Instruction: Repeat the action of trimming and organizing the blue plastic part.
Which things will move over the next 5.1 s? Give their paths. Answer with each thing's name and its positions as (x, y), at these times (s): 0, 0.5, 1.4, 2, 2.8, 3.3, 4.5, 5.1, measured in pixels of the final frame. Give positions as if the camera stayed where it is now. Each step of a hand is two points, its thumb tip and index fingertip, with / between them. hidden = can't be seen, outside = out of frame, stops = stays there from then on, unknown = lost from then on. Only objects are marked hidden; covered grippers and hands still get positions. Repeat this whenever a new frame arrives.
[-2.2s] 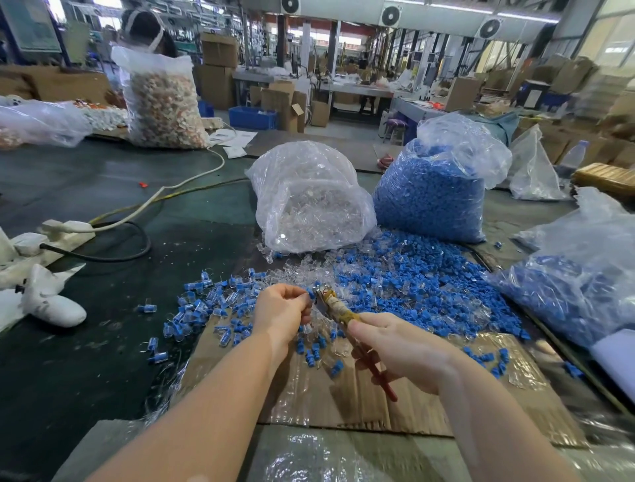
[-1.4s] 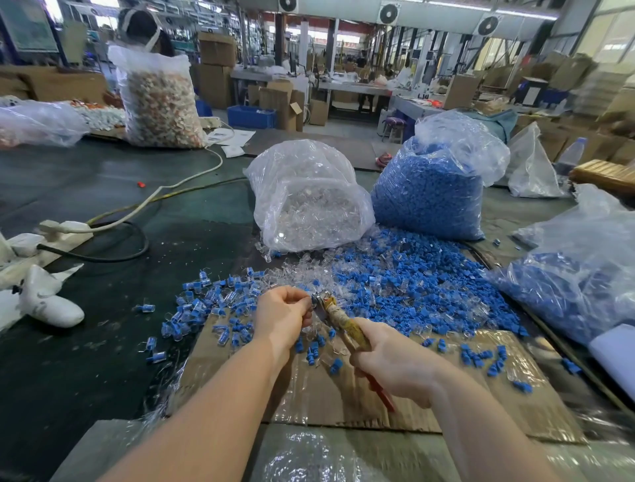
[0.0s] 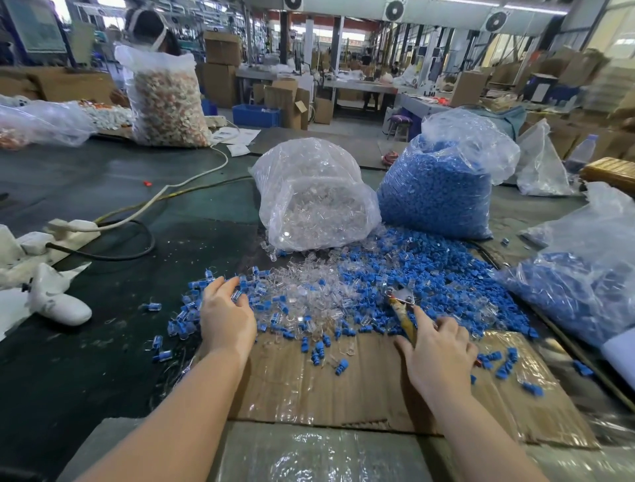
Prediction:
small blue and clear plastic part: hidden (345, 364) (346, 334) (339, 336) (334, 331) (337, 330) (344, 336) (343, 338)
left hand: (238, 290)/(233, 273) (360, 364)/(352, 343) (348, 341)/(353, 317) (340, 339)/(340, 335) (328, 331)/(330, 322) (329, 331)/(338, 315) (334, 336)/(338, 334) (338, 338)/(346, 330)
right hand: (396, 328)/(420, 297) (379, 335)/(388, 312) (351, 337)/(353, 336) (354, 340)/(350, 336) (342, 347)/(343, 339) (347, 343)/(344, 337) (348, 339)/(351, 340) (343, 347)/(350, 350)

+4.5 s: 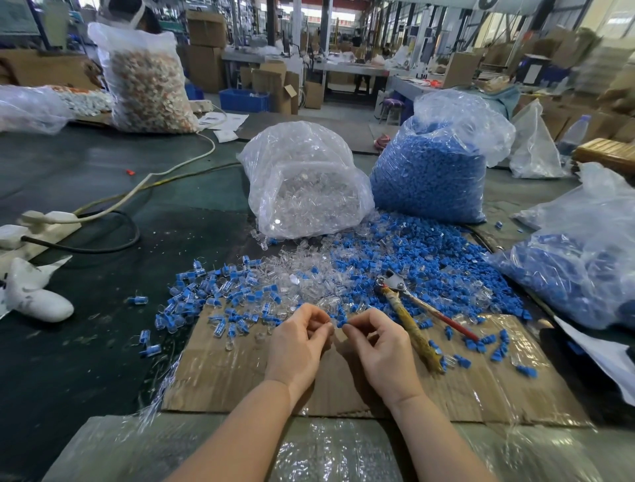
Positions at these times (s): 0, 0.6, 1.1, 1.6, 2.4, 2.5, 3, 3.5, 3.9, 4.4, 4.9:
cutting pliers with yellow and red handles: (410, 314) (410, 314) (410, 314) (410, 314) (410, 314) (410, 314) (406, 315) (378, 295) (352, 305) (354, 307) (358, 312)
small blue and clear plastic part: (338, 324) (337, 327) (335, 330) (339, 331) (337, 332) (337, 330) (328, 316) (326, 292) (315, 281) (317, 280) (320, 286)
left hand: (328, 325)/(332, 323) (332, 327)/(340, 318) (333, 331)/(339, 326) (336, 332)/(343, 329) (335, 332)/(342, 329) (334, 330)/(340, 326) (329, 318)/(333, 311) (324, 294)/(327, 286) (310, 284)/(312, 278) (309, 284)/(311, 279) (314, 289)/(316, 283)
right hand: (342, 327)/(345, 328) (338, 335)/(344, 338) (337, 337)/(340, 339) (341, 327)/(333, 328) (337, 326)/(334, 333) (338, 326)/(335, 328) (398, 314)/(432, 291) (370, 299)/(382, 317) (352, 321)/(354, 329) (372, 348)/(352, 336) (381, 339)/(365, 337)

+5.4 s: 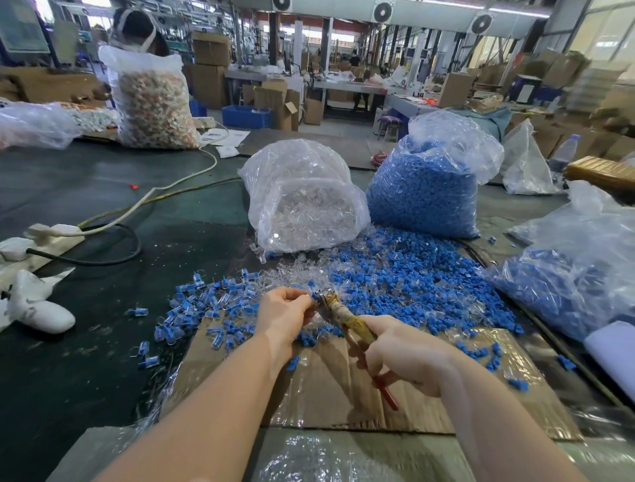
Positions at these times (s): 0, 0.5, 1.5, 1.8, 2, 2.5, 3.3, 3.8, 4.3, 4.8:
cutting pliers with yellow and red handles: (352, 324) (349, 325) (388, 323) (387, 320) (395, 326) stops
left hand: (309, 302)/(311, 295) (308, 299)/(308, 293) (256, 297)/(241, 271) (318, 325)/(315, 295) (328, 327)/(323, 293) (329, 330)/(324, 296) (326, 338)/(321, 328) (326, 344)/(323, 339) (321, 339)/(325, 334) (316, 333)/(321, 333)
right hand: (375, 368)/(350, 348) (368, 361)/(351, 352) (374, 321)/(400, 298) (374, 317)/(398, 298) (368, 320)/(371, 295) (351, 330)/(344, 321) (335, 344)/(332, 328) (338, 353)/(334, 329) (330, 344)/(336, 345) (336, 337)/(336, 338)

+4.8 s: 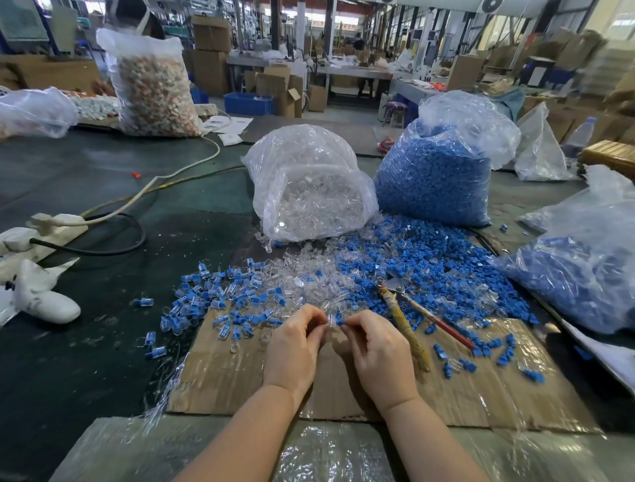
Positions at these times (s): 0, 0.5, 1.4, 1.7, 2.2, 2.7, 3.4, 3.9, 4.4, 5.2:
cutting pliers with yellow and red handles: (406, 317) (406, 317) (406, 317) (406, 317) (402, 316) (391, 299) (362, 321) (363, 323) (364, 326) (367, 311)
small blue and clear plastic part: (335, 319) (333, 323) (331, 322) (330, 321) (329, 321) (324, 303) (320, 289) (319, 292) (321, 295) (294, 297)
left hand: (325, 324)/(330, 324) (328, 326)/(331, 317) (326, 323)/(330, 319) (327, 325)/(327, 321) (325, 322)/(326, 318) (325, 302)/(325, 300) (312, 291)/(315, 290) (309, 292)/(312, 294) (312, 295)/(315, 293) (285, 290)/(286, 288)
right hand: (345, 328)/(346, 329) (338, 330)/(346, 337) (337, 334)/(339, 320) (342, 339)/(341, 326) (396, 313)/(433, 296) (388, 298)/(394, 308) (372, 362)/(359, 353) (379, 366)/(359, 352) (375, 354)/(351, 353) (365, 361)/(342, 305)

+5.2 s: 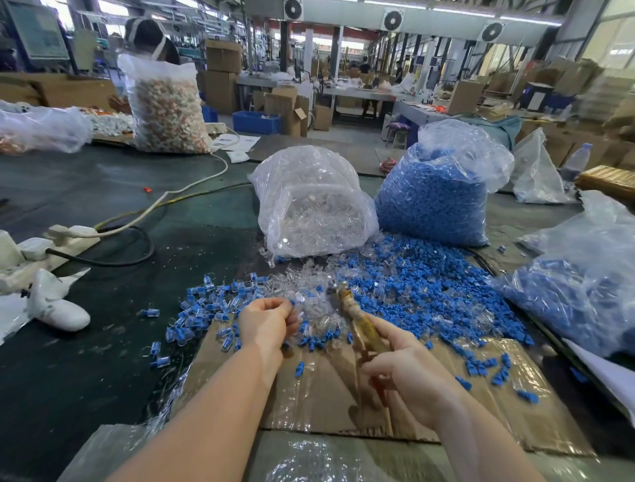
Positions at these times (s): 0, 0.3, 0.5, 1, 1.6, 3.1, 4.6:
cutting pliers with yellow and red handles: (364, 327) (398, 326) (409, 333) (408, 336) (416, 340) stops
small blue and clear plastic part: (295, 312) (219, 299) hidden hidden hidden hidden hidden
left hand: (286, 304)/(288, 303) (221, 305)/(215, 290) (217, 301)/(203, 286) (305, 324)/(305, 306) (346, 344)/(340, 316) (341, 342)/(339, 338) (337, 346)/(344, 339)
right hand: (362, 376)/(341, 320) (388, 333)/(397, 303) (402, 340)/(412, 310) (398, 339)/(413, 314) (376, 361)/(370, 356) (351, 347)/(348, 340) (345, 349)/(350, 354)

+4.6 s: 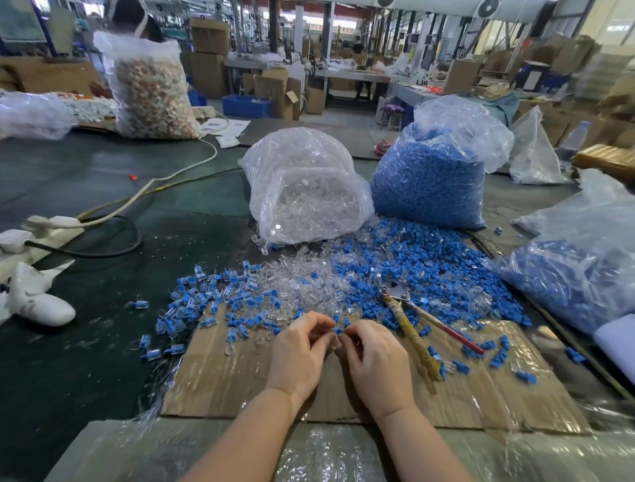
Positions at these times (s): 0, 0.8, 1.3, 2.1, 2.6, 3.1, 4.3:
cutting pliers with yellow and red handles: (414, 325) (414, 325) (414, 325) (406, 321) (364, 321) (351, 321) (365, 318)
small blue and clear plastic part: (337, 333) (335, 332) (336, 333) (330, 326) (320, 297) (313, 294) (291, 303)
left hand: (333, 334)/(340, 326) (332, 330)/(337, 328) (334, 330)/(336, 328) (332, 326)/(332, 323) (317, 302)/(319, 297) (306, 299)/(308, 295) (281, 295)/(282, 291)
right hand: (342, 336)/(346, 341) (339, 336)/(340, 340) (342, 339)/(341, 339) (401, 324)/(427, 299) (364, 326)/(372, 342) (353, 351)/(348, 346) (348, 341)/(346, 329)

